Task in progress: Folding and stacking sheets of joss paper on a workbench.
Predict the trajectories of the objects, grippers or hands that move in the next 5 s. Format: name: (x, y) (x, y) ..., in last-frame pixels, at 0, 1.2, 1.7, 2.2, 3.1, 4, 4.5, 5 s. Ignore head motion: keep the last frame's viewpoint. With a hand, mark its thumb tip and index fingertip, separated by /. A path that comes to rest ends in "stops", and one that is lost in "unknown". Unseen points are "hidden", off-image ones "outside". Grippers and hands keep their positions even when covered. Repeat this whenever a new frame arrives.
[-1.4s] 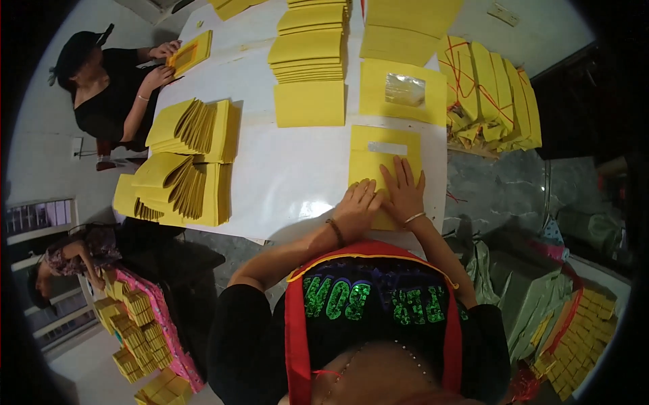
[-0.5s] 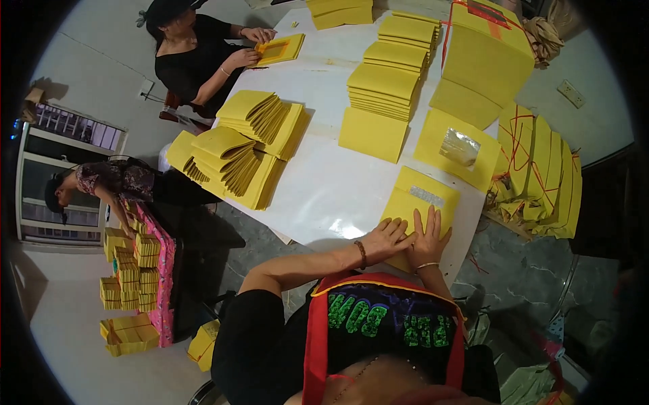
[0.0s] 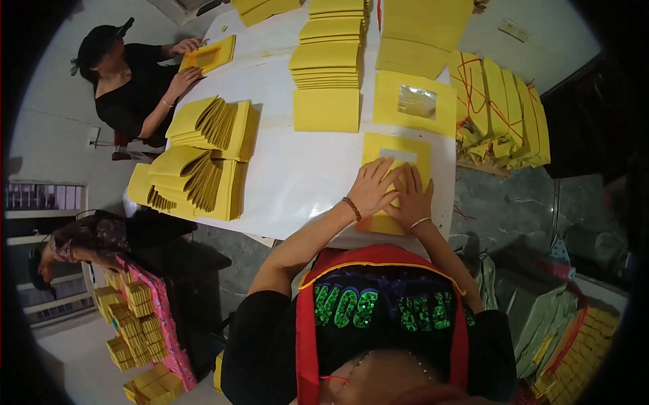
yellow joss paper with silver foil: (393, 185) (331, 105) (333, 110) stops
left hand: (397, 194)/(398, 169) (318, 121)/(337, 101) (329, 133)/(343, 113) (343, 134)/(340, 108) (369, 177)/(363, 145) (368, 229)/(380, 219) (371, 208)/(371, 205) (371, 197)/(370, 196)
right hand: (385, 203)/(394, 173) (448, 192)/(450, 184) (452, 193)/(452, 187) (453, 193)/(454, 187) (429, 201)/(433, 188) (417, 214)/(424, 200) (427, 211)/(420, 207) (413, 216)/(416, 205)

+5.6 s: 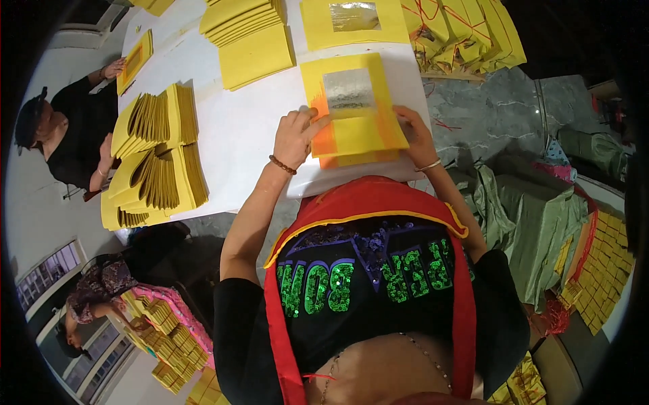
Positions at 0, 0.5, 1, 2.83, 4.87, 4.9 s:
yellow joss paper with silver foil: (352, 104) (354, 112) (347, 107) (349, 103) (255, 57) (255, 57)
left hand: (311, 129)/(328, 118) (320, 136)/(321, 134) (318, 119)/(318, 126) (339, 124)/(349, 98) (346, 165)/(356, 143) (344, 164)/(355, 143)
right hand: (392, 135)/(392, 116) (379, 130)/(379, 121) (375, 109)/(381, 96) (375, 92)/(382, 66) (381, 128)/(380, 116) (382, 127)/(380, 115)

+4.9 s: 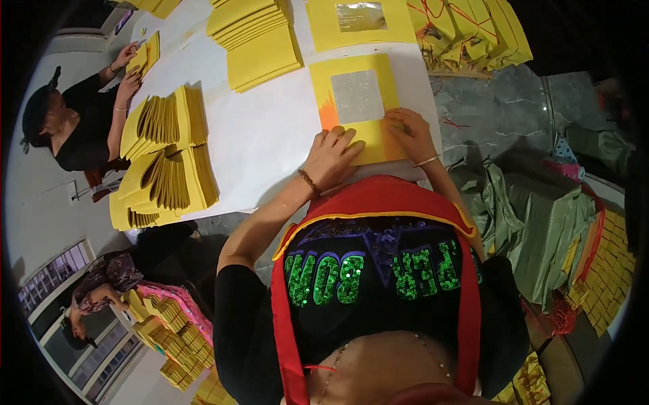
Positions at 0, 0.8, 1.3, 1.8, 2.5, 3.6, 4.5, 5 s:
left hand: (353, 165)/(363, 144) (343, 125)/(341, 132) (340, 125)/(340, 132) (339, 121)/(342, 129) (358, 154)/(360, 138) (346, 132)/(346, 137) (323, 130)/(340, 118) (331, 143)/(332, 138)
right hand: (390, 129)/(388, 117) (404, 109)/(396, 107) (405, 112)/(398, 108) (394, 132)/(393, 112) (396, 131)/(391, 113) (398, 131)/(395, 107) (396, 130)/(387, 115) (392, 138)/(388, 130)

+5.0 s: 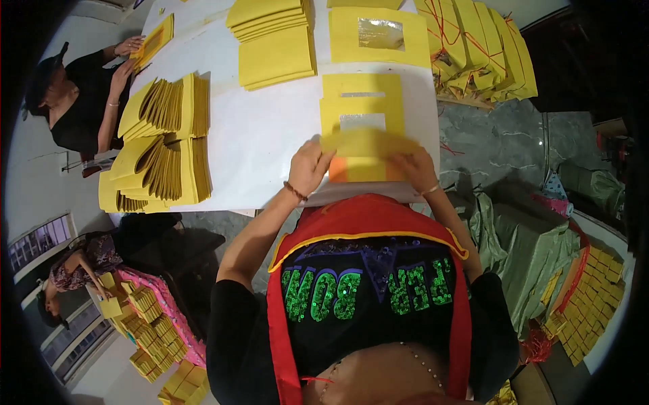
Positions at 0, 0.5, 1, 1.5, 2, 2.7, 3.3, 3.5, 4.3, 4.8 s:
yellow joss paper with silver foil: (363, 130) (363, 125) (364, 124) (362, 122) (362, 125) (363, 120) (277, 58) stops
left hand: (333, 155)/(334, 150) (329, 130)/(330, 136) (319, 121)/(311, 110) (374, 144)/(370, 110) (349, 147)/(350, 108) (362, 137)/(371, 116) (269, 70)/(277, 53) (271, 70)/(276, 52) (286, 84)/(283, 59) (281, 83)/(281, 57)
right hand: (393, 159)/(390, 150) (390, 137)/(395, 123) (388, 133)/(395, 122) (381, 127)/(391, 107) (353, 140)/(359, 111) (420, 100)/(421, 87) (432, 133)/(432, 125) (433, 134)/(432, 126) (433, 134)/(432, 127) (406, 131)/(407, 120)

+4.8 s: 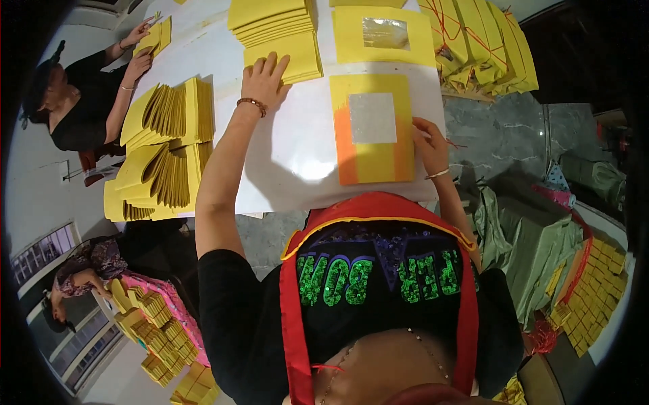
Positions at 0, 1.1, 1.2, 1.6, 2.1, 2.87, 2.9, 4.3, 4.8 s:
yellow joss paper with silver foil: (373, 128) (371, 122) (370, 123) (371, 123) (373, 122) (372, 106) (371, 103) stops
left hand: (286, 84)/(287, 58) (354, 152)/(352, 154) (352, 146)/(352, 150) (351, 146)/(351, 151) (353, 156)/(355, 140) (340, 125)/(340, 125) (340, 124)/(340, 126) (356, 113)/(350, 97) (376, 122)/(377, 97)
right hand: (414, 130)/(414, 119) (411, 129)/(401, 127) (416, 127)/(402, 126) (415, 129)/(404, 126) (403, 142)/(404, 129) (402, 122)/(400, 114) (402, 120)/(401, 113) (399, 113)/(401, 103) (383, 113)/(389, 90)

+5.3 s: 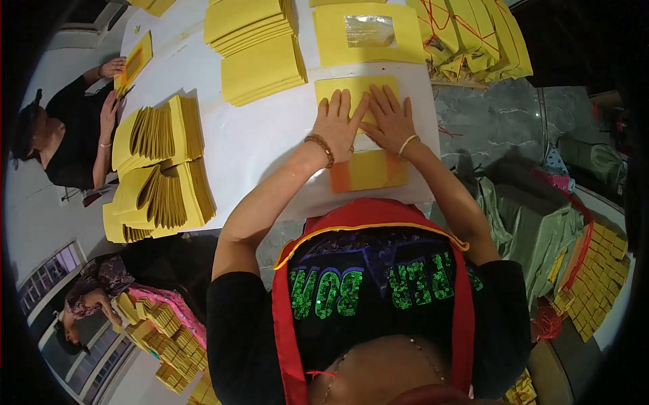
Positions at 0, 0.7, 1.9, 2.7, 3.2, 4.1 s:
yellow joss paper with silver foil: (358, 102) (279, 50) (261, 67) (266, 67) (261, 66) (264, 73)
left hand: (349, 139)/(364, 98) (260, 71)/(272, 40) (261, 84)/(266, 62) (245, 77)/(227, 67) (268, 72)/(266, 62) (367, 186)/(373, 154)
right hand: (365, 121)/(368, 94) (414, 128)/(413, 114) (296, 78)/(290, 63) (297, 83)/(296, 72) (372, 75)/(368, 64) (396, 164)/(402, 137)

